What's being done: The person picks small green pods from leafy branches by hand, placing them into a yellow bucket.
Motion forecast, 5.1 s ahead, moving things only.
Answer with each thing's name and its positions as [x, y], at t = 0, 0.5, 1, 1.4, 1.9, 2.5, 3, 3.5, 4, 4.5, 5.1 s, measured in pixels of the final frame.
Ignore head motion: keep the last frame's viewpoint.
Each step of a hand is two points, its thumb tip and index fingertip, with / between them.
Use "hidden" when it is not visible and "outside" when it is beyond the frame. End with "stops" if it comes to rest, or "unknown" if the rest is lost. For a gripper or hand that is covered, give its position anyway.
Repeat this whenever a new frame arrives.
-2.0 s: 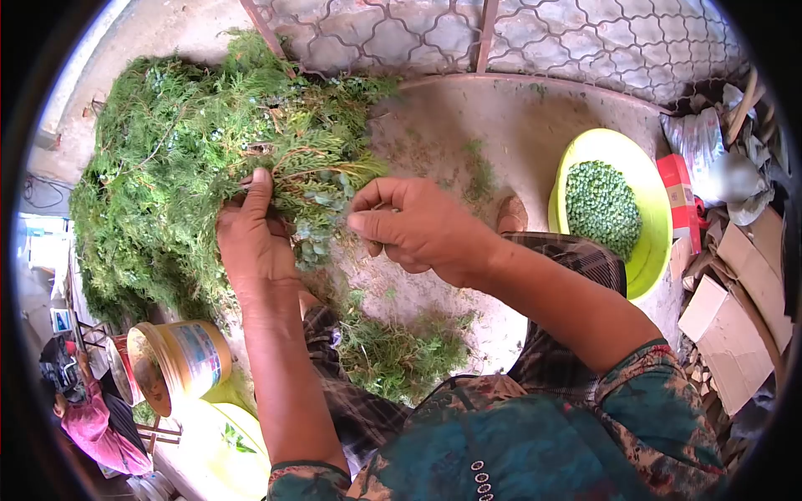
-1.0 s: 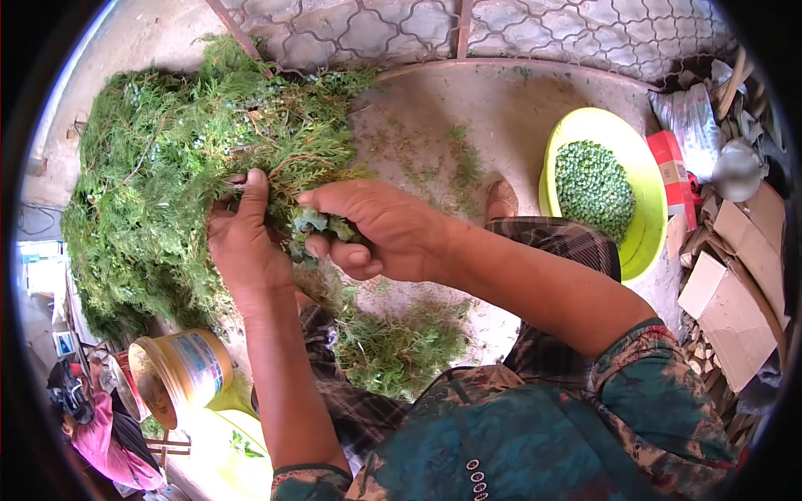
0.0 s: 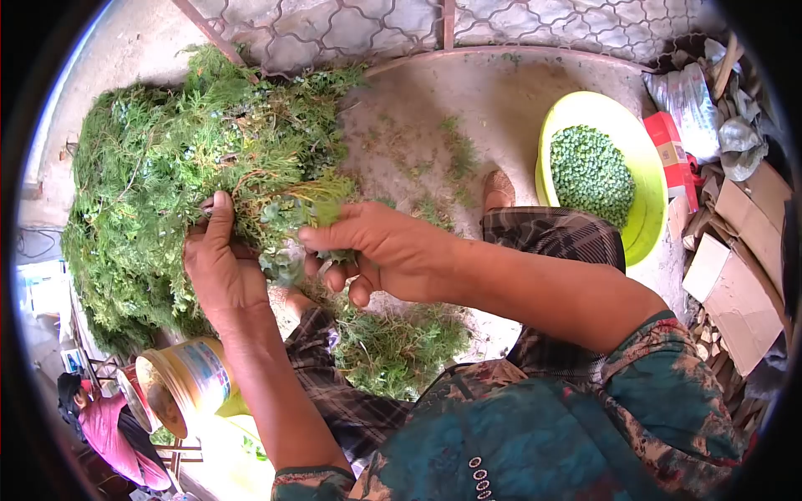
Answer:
leafy cypress branch with pods: [257, 207] [256, 205] [219, 220] [248, 211] [250, 205] [250, 205] [174, 224] [264, 198] [275, 187] [233, 195] [244, 195]
handful of small green pods: [333, 254] [315, 258] [334, 269] [330, 254] [318, 240] [316, 250] [385, 298] hidden hidden hidden hidden
left hand: [218, 196]/[216, 195] [224, 199]/[217, 198] [177, 218]/[177, 219] [206, 204]/[200, 205] [216, 205]/[211, 204] [213, 198]/[206, 196] [148, 220]/[154, 226] [235, 189]/[236, 190] [247, 190]/[253, 184] [201, 202]/[202, 208] [229, 197]/[227, 203]
right hand: [309, 233]/[308, 248] [282, 238]/[285, 241] [300, 251]/[307, 265] [286, 226]/[293, 230] [284, 215]/[292, 226] [280, 229]/[293, 254] [355, 262]/[346, 284] [618, 196]/[622, 186] [317, 177]/[319, 156] [317, 164]/[330, 170] [293, 244]/[296, 213]

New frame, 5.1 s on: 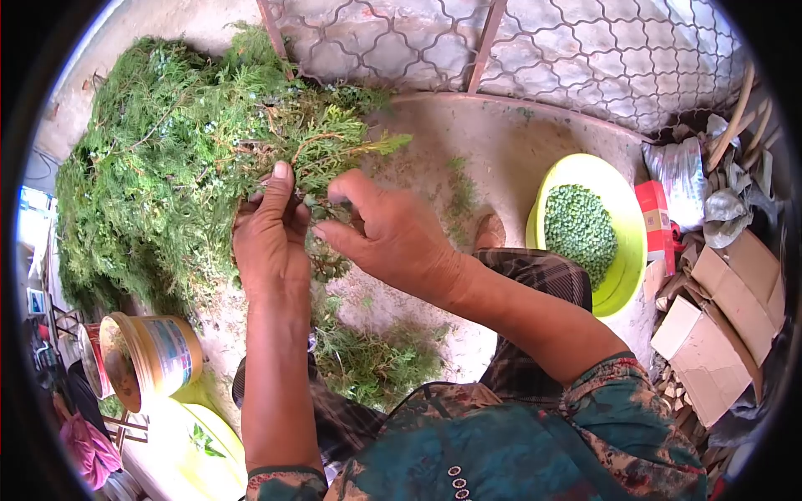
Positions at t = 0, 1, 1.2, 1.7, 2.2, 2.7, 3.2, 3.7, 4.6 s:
leafy cypress branch with pods: [291, 173] [309, 164] [303, 164] [294, 158] [300, 162] [295, 162] [274, 160] [289, 167] [286, 173]
handful of small green pods: hidden hidden hidden hidden [335, 236] [334, 237] [333, 296] [342, 251] hidden
left hand: [278, 170]/[270, 176] [308, 164]/[295, 167] [285, 163]/[281, 168] [266, 162]/[260, 172] [279, 162]/[277, 175] [267, 154]/[272, 169] [232, 156]/[235, 160] [255, 162]/[250, 170] [251, 168]/[252, 165]
right hand: [333, 228]/[342, 202] [329, 210]/[347, 184] [325, 201]/[341, 185] [330, 217]/[334, 203] [310, 209]/[314, 228] [327, 219]/[320, 227] [314, 280]/[318, 299] [332, 220]/[325, 243] [610, 224]/[620, 214]

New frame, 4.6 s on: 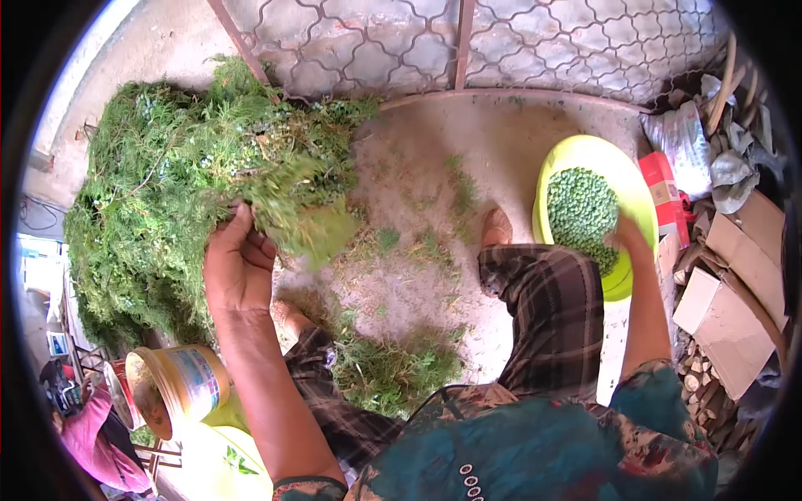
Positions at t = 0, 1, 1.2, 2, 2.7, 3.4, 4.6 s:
leafy cypress branch with pods: [273, 207] [349, 152] [360, 133] [353, 198] [271, 196] [293, 195] [272, 208]
left hand: [239, 207]/[241, 204] [372, 231]/[366, 194] [313, 226]/[313, 208] [297, 209]/[317, 212] [209, 223]/[209, 235] [296, 199]/[315, 200] [279, 211]/[287, 204]
right hand: [614, 205]/[624, 193] [358, 126]/[359, 99] [382, 102]/[373, 91] [337, 157]/[338, 146] [344, 205]/[345, 165] [322, 239]/[329, 262] [323, 262]/[322, 267]

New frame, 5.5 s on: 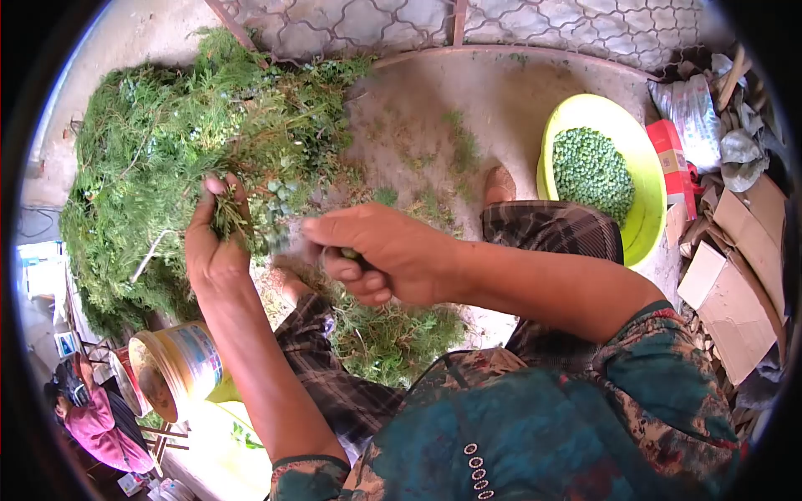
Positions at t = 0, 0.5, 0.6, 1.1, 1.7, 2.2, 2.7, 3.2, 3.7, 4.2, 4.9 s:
leafy cypress branch with pods: [226, 182] [236, 164] [241, 161] [242, 162] [265, 151] [246, 162] [269, 139] [270, 136] [272, 145] [265, 133] [291, 131]
handful of small green pods: [350, 254] [359, 202] [351, 205] [351, 209] [379, 150] [406, 101] [380, 130] [349, 166] [344, 153] [340, 143] [323, 151]
left hand: [202, 186]/[206, 178] [206, 190]/[213, 175] [210, 189]/[221, 173] [249, 180]/[260, 162] [295, 187]/[279, 165] [271, 188]/[268, 185] [328, 193]/[316, 175] [319, 187]/[314, 173] [310, 166]/[310, 180] [308, 171]/[308, 165] [329, 186]/[327, 184]
right hand: [313, 228]/[324, 266] [325, 165]/[328, 176] [314, 167]/[318, 181] [314, 165]/[320, 191] [323, 168]/[317, 175] [392, 57]/[401, 86] [302, 189]/[307, 164] [315, 134]/[318, 153] [306, 138]/[314, 151] [305, 149]/[308, 124] [304, 172]/[309, 149]

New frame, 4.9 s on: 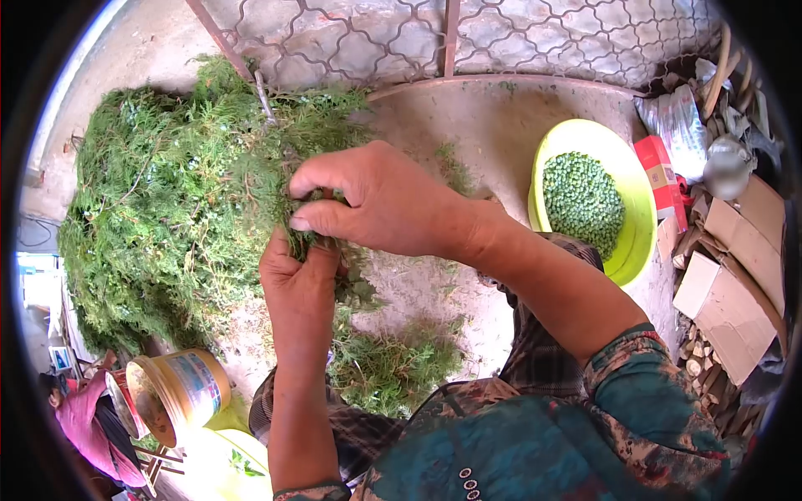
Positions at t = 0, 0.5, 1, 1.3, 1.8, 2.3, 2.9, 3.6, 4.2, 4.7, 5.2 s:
leafy cypress branch with pods: [294, 175] [287, 171] [248, 198] [239, 183] [295, 134] [258, 176] [242, 182] [230, 212] [232, 191] [231, 194] [212, 187]
handful of small green pods: [326, 197] [349, 187] [376, 176] [357, 231] [350, 225] [380, 213] hidden hidden [346, 264] [354, 261] [365, 257]
left hand: [332, 229]/[329, 227] [294, 199]/[321, 206] [221, 215]/[237, 210] [221, 211]/[244, 209] [312, 210]/[305, 207] [239, 203]/[262, 197] [224, 218]/[239, 201] [218, 223]/[232, 204] [209, 226]/[225, 206] [204, 229]/[219, 211] [188, 229]/[205, 199]
right hand: [308, 217]/[312, 194] [335, 228]/[339, 218] [347, 132]/[355, 169] [316, 195]/[323, 221] [317, 190]/[334, 224] [339, 172]/[350, 208] [318, 234]/[314, 218] [299, 253]/[303, 224] [312, 226]/[303, 229] [304, 248]/[307, 248] [328, 228]/[334, 247]

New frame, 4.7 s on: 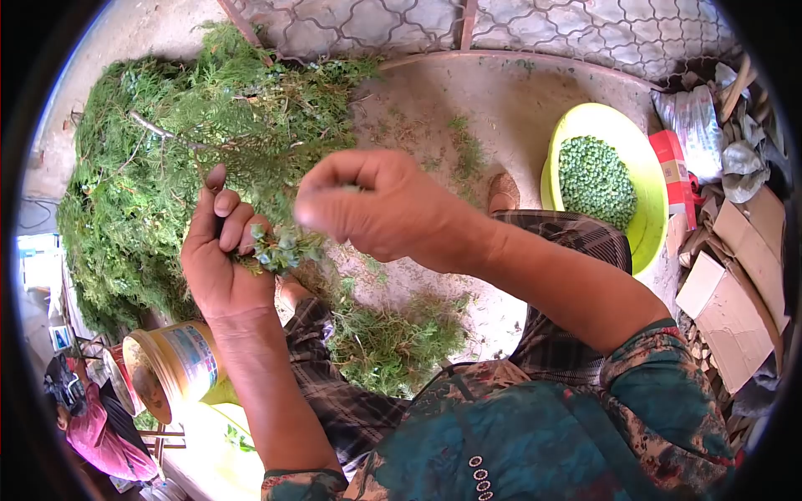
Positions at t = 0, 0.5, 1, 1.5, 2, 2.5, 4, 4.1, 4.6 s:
leafy cypress branch with pods: [232, 153] [210, 144] [253, 105] [221, 132] [270, 126] [291, 94] [259, 107] [262, 102] [242, 143]
handful of small green pods: [370, 226] [385, 220] [396, 187] [404, 161] [643, 175] hidden hidden hidden hidden
left hand: [200, 191]/[217, 172] [182, 192]/[202, 158] [227, 167]/[257, 144] [185, 188]/[207, 150] [201, 179]/[228, 145] [226, 152]/[261, 120] [217, 160]/[252, 135] [223, 161]/[259, 137] [195, 181]/[216, 154]
right hand: [312, 208]/[314, 210] [343, 183]/[349, 208] [304, 243]/[316, 222] [385, 114]/[376, 135] [646, 175]/[656, 164] [417, 209]/[409, 189] [318, 235]/[326, 245] [318, 238]/[325, 248] [357, 162]/[358, 169]

